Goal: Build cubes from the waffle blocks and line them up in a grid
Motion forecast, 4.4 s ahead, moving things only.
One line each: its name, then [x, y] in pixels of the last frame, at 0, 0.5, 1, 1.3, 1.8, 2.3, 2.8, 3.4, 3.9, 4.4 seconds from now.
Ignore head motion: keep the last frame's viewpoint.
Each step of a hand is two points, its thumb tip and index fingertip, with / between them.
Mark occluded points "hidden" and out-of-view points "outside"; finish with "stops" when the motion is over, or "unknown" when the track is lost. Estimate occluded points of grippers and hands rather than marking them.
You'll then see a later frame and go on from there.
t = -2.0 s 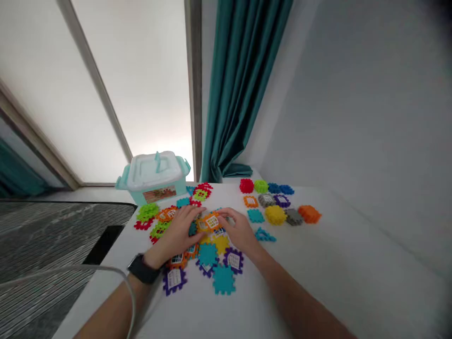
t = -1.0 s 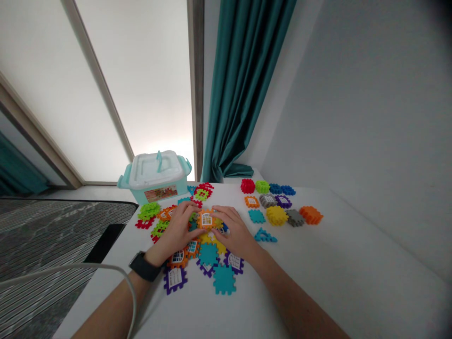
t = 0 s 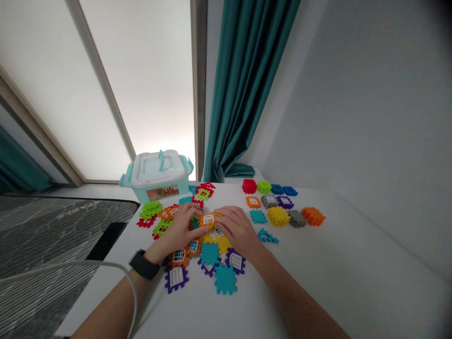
orange waffle tile with white window: [208, 219] [213, 221] [210, 221] [209, 217] [211, 219] [224, 217] [246, 205] [254, 198] stops
left hand: [207, 229]/[204, 220] [205, 224]/[207, 232] [204, 224]/[205, 224] [206, 227]/[204, 212] [207, 229]/[206, 214] [219, 226]/[217, 211] [241, 213]/[240, 201] [252, 204]/[249, 196] stops
right hand: [218, 225]/[212, 224] [222, 215]/[220, 220] [218, 225]/[214, 226] [216, 228]/[213, 217] [214, 230]/[213, 215] [227, 225]/[225, 211] [260, 213]/[256, 201] [283, 210]/[279, 199] stops

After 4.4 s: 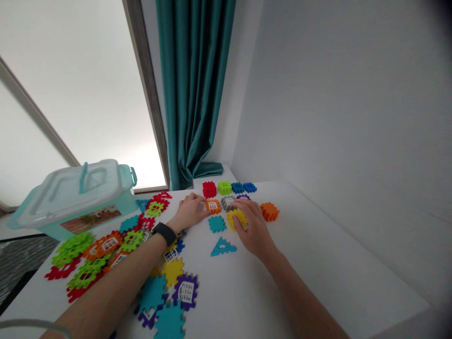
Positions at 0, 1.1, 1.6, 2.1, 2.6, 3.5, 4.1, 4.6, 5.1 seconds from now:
orange waffle tile with white window: [109, 244] [109, 244] [109, 244] [109, 244] [111, 243] [157, 258] [157, 253] [155, 263] [159, 256]
left hand: [210, 211]/[207, 203] [167, 232]/[170, 226] [128, 246]/[135, 240] [105, 252]/[108, 241] [109, 252]/[112, 237] [150, 272]/[154, 250] [153, 268]/[151, 244] [152, 277]/[153, 250] [151, 275]/[149, 248]
right hand: [236, 217]/[230, 205] [204, 236]/[196, 232] [178, 253]/[170, 249] [149, 254]/[138, 254] [152, 252]/[141, 251] [159, 253]/[163, 259] [160, 249]/[159, 258] [148, 264]/[149, 262] [157, 254]/[165, 263]

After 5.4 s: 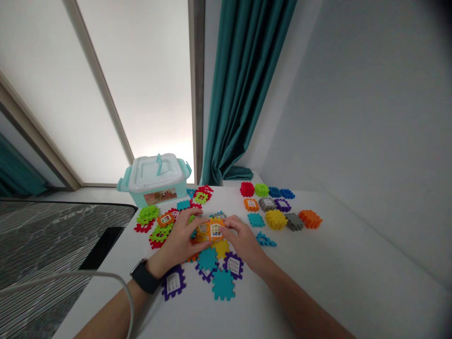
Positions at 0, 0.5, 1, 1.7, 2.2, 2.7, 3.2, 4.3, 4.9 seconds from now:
orange waffle tile with white window: [215, 230] [212, 225] [212, 225] [215, 233] [214, 233] [213, 234] [210, 226] [218, 224] [244, 210]
left hand: [208, 240]/[209, 223] [205, 235]/[206, 219] [206, 236]/[206, 222] [207, 227]/[206, 235] [206, 227]/[205, 235] [207, 235]/[210, 237] [206, 237]/[203, 220] [214, 234]/[212, 218] [239, 218]/[238, 205]
right hand: [219, 227]/[222, 234] [224, 235]/[216, 225] [225, 233]/[218, 232] [220, 225]/[221, 229] [219, 227]/[220, 230] [222, 236]/[216, 237] [217, 239]/[215, 227] [225, 230]/[223, 224] [265, 214]/[259, 210]

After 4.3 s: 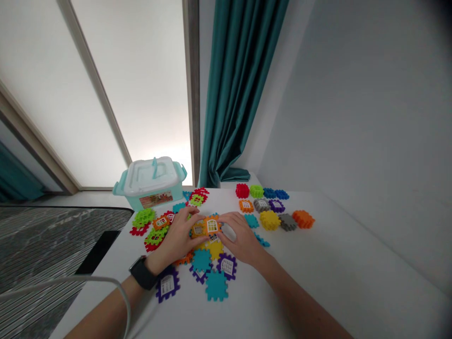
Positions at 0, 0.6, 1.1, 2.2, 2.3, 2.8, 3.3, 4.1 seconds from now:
orange waffle tile with white window: [212, 226] [238, 211] [246, 202] stops
left hand: [208, 236]/[206, 220] [233, 219]/[232, 207] [243, 208]/[242, 200] [245, 209]/[241, 201] [245, 210]/[240, 201] [234, 208]/[234, 204] [209, 225]/[211, 222] [195, 235]/[196, 225]
right hand: [219, 232]/[216, 225] [258, 215]/[252, 211] [279, 214]/[273, 208] [279, 215]/[274, 206] [279, 215]/[273, 206] [268, 219]/[262, 212] [243, 230]/[236, 227] [223, 240]/[216, 241]

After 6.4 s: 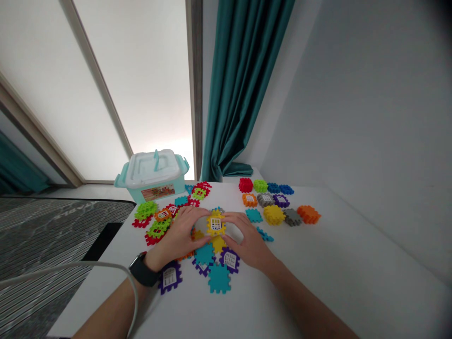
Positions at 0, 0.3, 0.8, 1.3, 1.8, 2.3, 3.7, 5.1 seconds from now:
left hand: [209, 235]/[211, 217] [209, 230]/[209, 230] [218, 242]/[218, 218] [214, 236]/[213, 220] [213, 236]/[212, 220] [213, 237]/[211, 221] [208, 226]/[209, 227] [212, 238]/[211, 220]
right hand: [225, 236]/[220, 224] [224, 231]/[221, 231] [225, 228]/[228, 235] [227, 229]/[226, 218] [226, 235]/[220, 225] [227, 233]/[220, 226] [226, 230]/[226, 233] [225, 238]/[221, 222]

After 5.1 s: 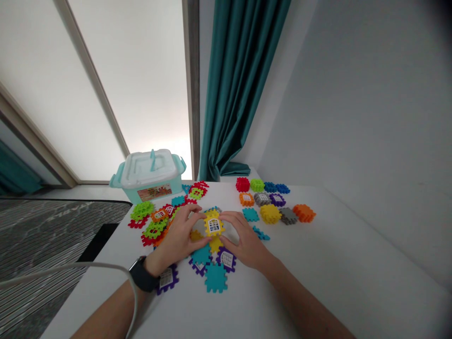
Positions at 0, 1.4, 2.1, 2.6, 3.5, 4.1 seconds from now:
yellow waffle tile with white window: [214, 225] [252, 201] [283, 223] [285, 213] [294, 196] [290, 200]
left hand: [208, 237]/[207, 220] [249, 209]/[248, 196] [280, 233]/[276, 218] [280, 222]/[278, 207] [276, 207]/[279, 201] [276, 207]/[279, 203]
right hand: [222, 238]/[217, 221] [278, 204]/[272, 199] [286, 232]/[285, 221] [296, 221]/[290, 214] [304, 200]/[299, 197] [307, 202]/[295, 200]

